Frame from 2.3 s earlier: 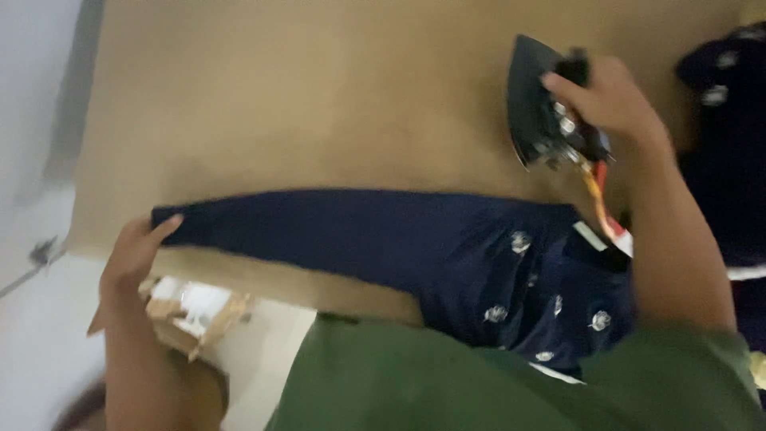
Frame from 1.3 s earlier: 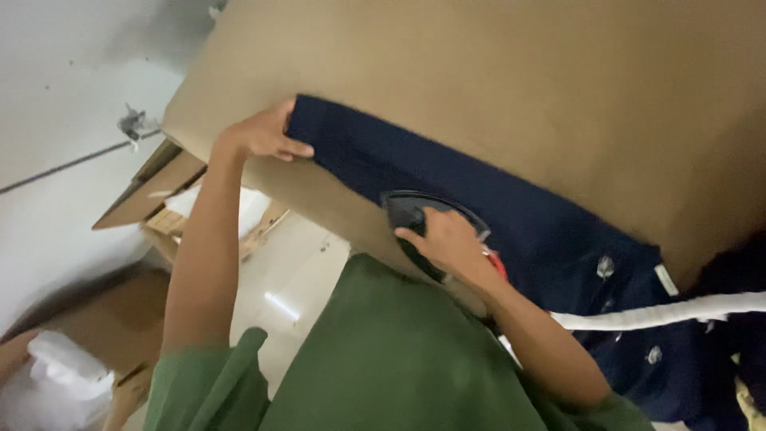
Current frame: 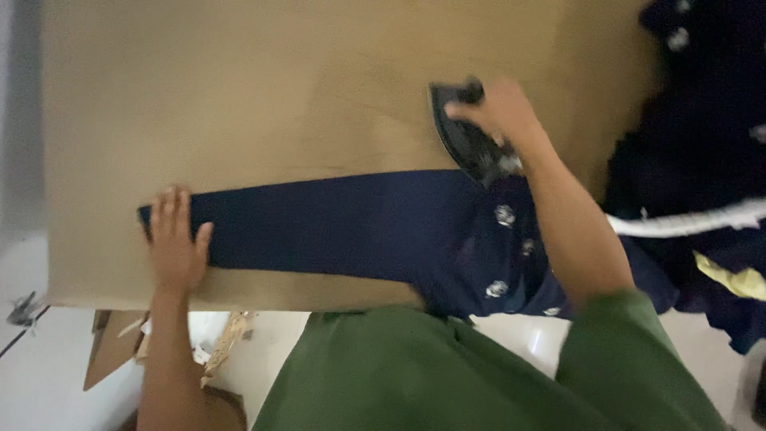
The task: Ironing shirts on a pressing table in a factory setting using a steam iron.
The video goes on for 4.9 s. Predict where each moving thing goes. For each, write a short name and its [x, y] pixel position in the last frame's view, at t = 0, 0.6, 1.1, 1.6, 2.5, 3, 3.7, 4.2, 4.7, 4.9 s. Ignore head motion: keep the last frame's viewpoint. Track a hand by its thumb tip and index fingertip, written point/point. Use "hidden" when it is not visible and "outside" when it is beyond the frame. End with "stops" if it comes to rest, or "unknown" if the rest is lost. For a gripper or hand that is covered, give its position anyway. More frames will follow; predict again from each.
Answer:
black steam iron: [472, 132] [483, 41] [483, 41] [483, 41] [483, 41] [483, 41] [483, 41] [483, 41] [460, 42] [408, 105]
navy shirt with white flowers: [509, 273] [537, 269] [485, 324] [384, 376] [365, 230] [369, 240] [377, 250] [376, 224] [372, 235] [372, 235]
left hand: [208, 220]/[186, 190] [464, 185]/[452, 177] [334, 269]/[334, 263] [93, 329]/[77, 354] [73, 168]/[16, 147] [199, 293]/[191, 286] [324, 179]/[321, 158] [358, 117]/[346, 101] [343, 93]/[330, 88] [338, 88]/[322, 85]
right hand: [445, 107]/[479, 104] [535, 130]/[547, 116] [657, 317]/[670, 312] [659, 274]/[657, 272] [688, 243]/[740, 226] [536, 303]/[532, 303] [439, 179]/[446, 159] [407, 111]/[409, 97] [444, 8]/[460, 23] [377, 54]/[408, 64]

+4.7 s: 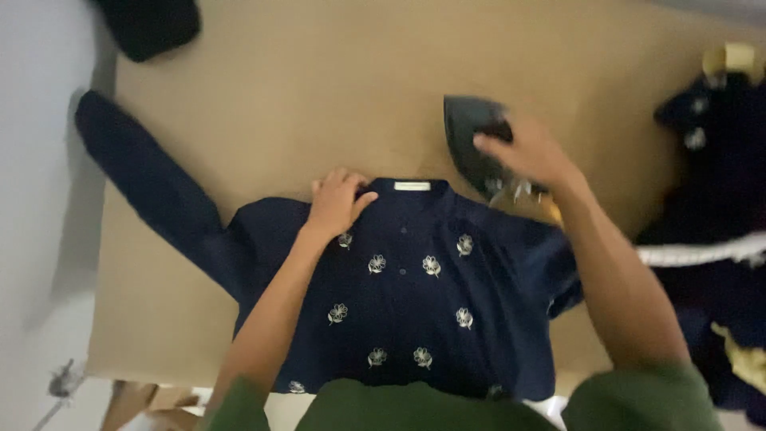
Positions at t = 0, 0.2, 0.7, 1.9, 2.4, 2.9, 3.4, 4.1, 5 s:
black steam iron: [486, 146] [436, 197] [383, 195] [415, 294] [338, 301] [275, 340] [408, 342] [564, 367] [478, 306]
navy shirt with white flowers: [401, 317] [401, 317] [401, 317] [401, 317] [401, 317] [401, 317] [401, 317] [418, 326] [419, 332]
left hand: [377, 190]/[364, 182] [371, 184]/[357, 179] [393, 257]/[390, 248] [338, 206]/[323, 200] [338, 196]/[319, 195] [113, 329]/[116, 315] [227, 374]/[229, 362] [596, 270]/[594, 253] [491, 202]/[473, 201]
right hand: [474, 129]/[489, 139] [411, 164]/[439, 168] [336, 182]/[371, 172] [380, 298]/[408, 277] [291, 338]/[314, 319] [214, 368]/[239, 343] [377, 355]/[395, 338] [561, 369]/[573, 370] [456, 324]/[469, 309]

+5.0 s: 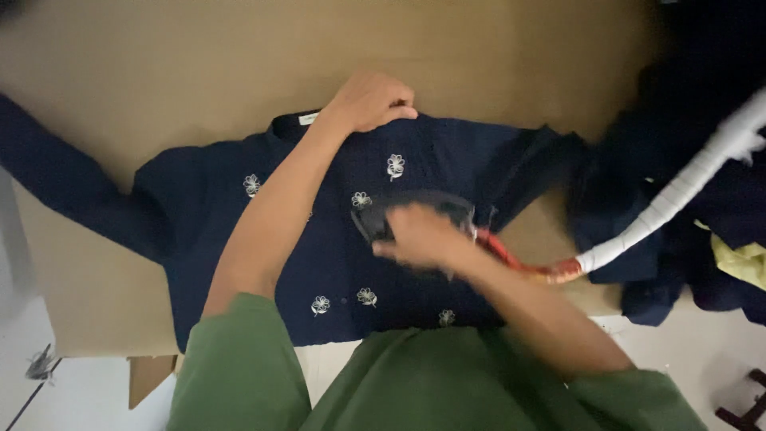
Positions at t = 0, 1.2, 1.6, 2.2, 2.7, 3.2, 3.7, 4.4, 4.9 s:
black steam iron: [414, 230] [552, 208] [552, 208] [552, 208] [552, 208] [568, 221] [503, 114] [517, 266] [416, 321]
navy shirt with white flowers: [337, 263] [333, 231] [311, 101] [319, 108] [315, 117] stops
left hand: [416, 108]/[398, 112] [181, 49]/[165, 62] unknown
right hand: [376, 250]/[396, 234] [467, 55]/[481, 53] outside outside [496, 255]/[515, 252] [550, 214]/[579, 193] [488, 79]/[512, 64] [496, 265]/[515, 246] [378, 350]/[391, 308]

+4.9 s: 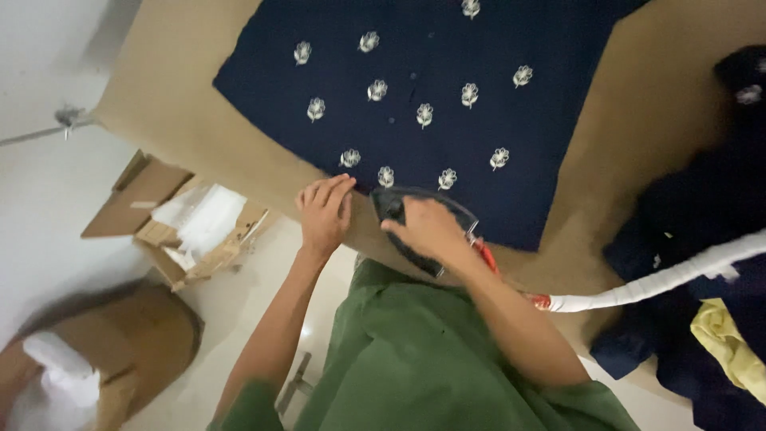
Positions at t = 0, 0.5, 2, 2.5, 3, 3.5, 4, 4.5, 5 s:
black steam iron: [424, 230] [437, 48] [246, 96] outside [231, 45] outside [313, 93] [506, 120] [552, 221]
left hand: [351, 198]/[356, 180] [360, 183]/[363, 183] outside outside [193, 92]/[205, 101] [180, 107]/[186, 118] outside [291, 43]/[284, 8] [243, 60]/[230, 39]
right hand: [385, 226]/[408, 211] [422, 3]/[438, 24] [197, 101]/[233, 99] outside/[289, 7] [188, 37]/[219, 50] outside [269, 69]/[301, 83] [489, 88]/[508, 104] [552, 189]/[575, 200]

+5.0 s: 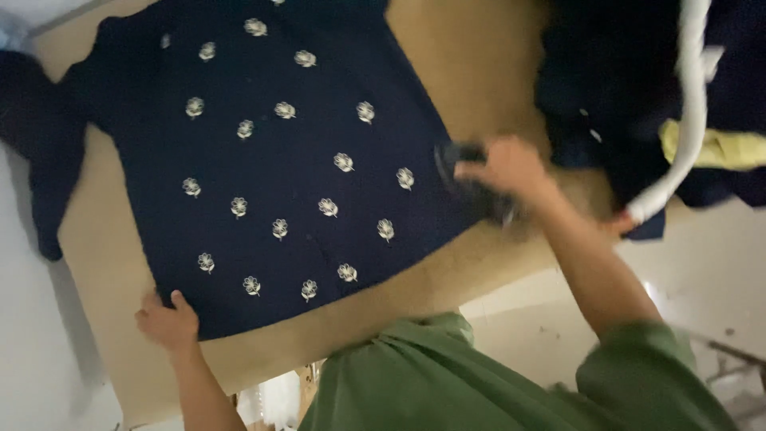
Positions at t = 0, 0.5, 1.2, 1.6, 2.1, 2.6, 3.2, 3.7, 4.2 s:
black steam iron: [481, 182] [528, 106] [528, 106] [528, 106] [528, 106] [528, 106] [474, 72] [273, 186] [178, 91]
navy shirt with white flowers: [273, 138] [268, 179] [276, 329] outside outside outside hidden hidden hidden
navy shirt with white flowers: hidden hidden hidden hidden hidden hidden outside outside [491, 109]
left hand: [173, 290]/[151, 287] [148, 348]/[136, 356] [204, 272]/[198, 257] [494, 415]/[508, 420] outside outside [530, 112]/[520, 85] [310, 158]/[282, 159] [410, 120]/[389, 112]
right hand: [454, 169]/[480, 153] [452, 236]/[472, 249] [422, 341]/[433, 333] outside outside outside [654, 153]/[675, 143] outside [472, 329]/[467, 317]

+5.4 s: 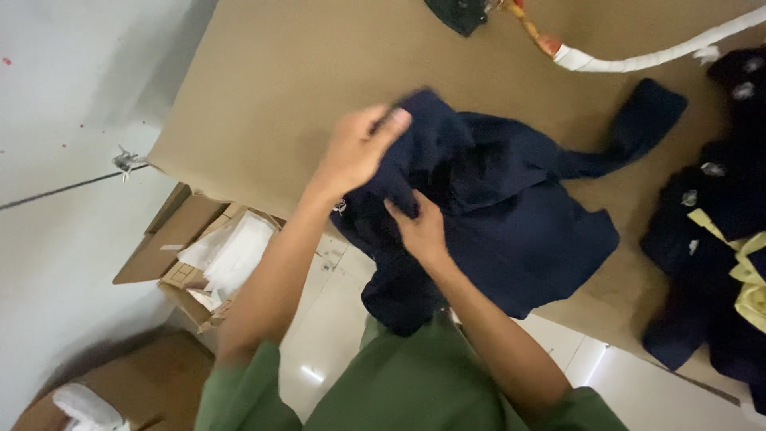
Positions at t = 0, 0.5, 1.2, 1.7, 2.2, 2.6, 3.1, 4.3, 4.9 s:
black steam iron: [460, 10] [460, 10] [460, 10] [460, 10] [460, 10] [460, 10] [460, 10] [498, 15] [616, 178]
navy shirt with white flowers: [479, 215] [434, 268] [299, 234] [299, 181] [304, 191] [298, 190] [314, 190] [316, 180] [316, 180]
left hand: [403, 113]/[402, 130] [240, 339]/[252, 334] [257, 98]/[256, 112] [270, 93]/[258, 117] [281, 97]/[272, 115] [265, 93]/[248, 115] [378, 113]/[358, 96] [457, 195]/[470, 173] [510, 213]/[523, 187]
right hand: [385, 203]/[396, 203] [465, 364]/[454, 336] [599, 231]/[617, 188] [648, 192]/[650, 207] [627, 195]/[642, 182] [625, 148]/[620, 151] [627, 143]/[626, 159] outside [624, 127]/[647, 152]

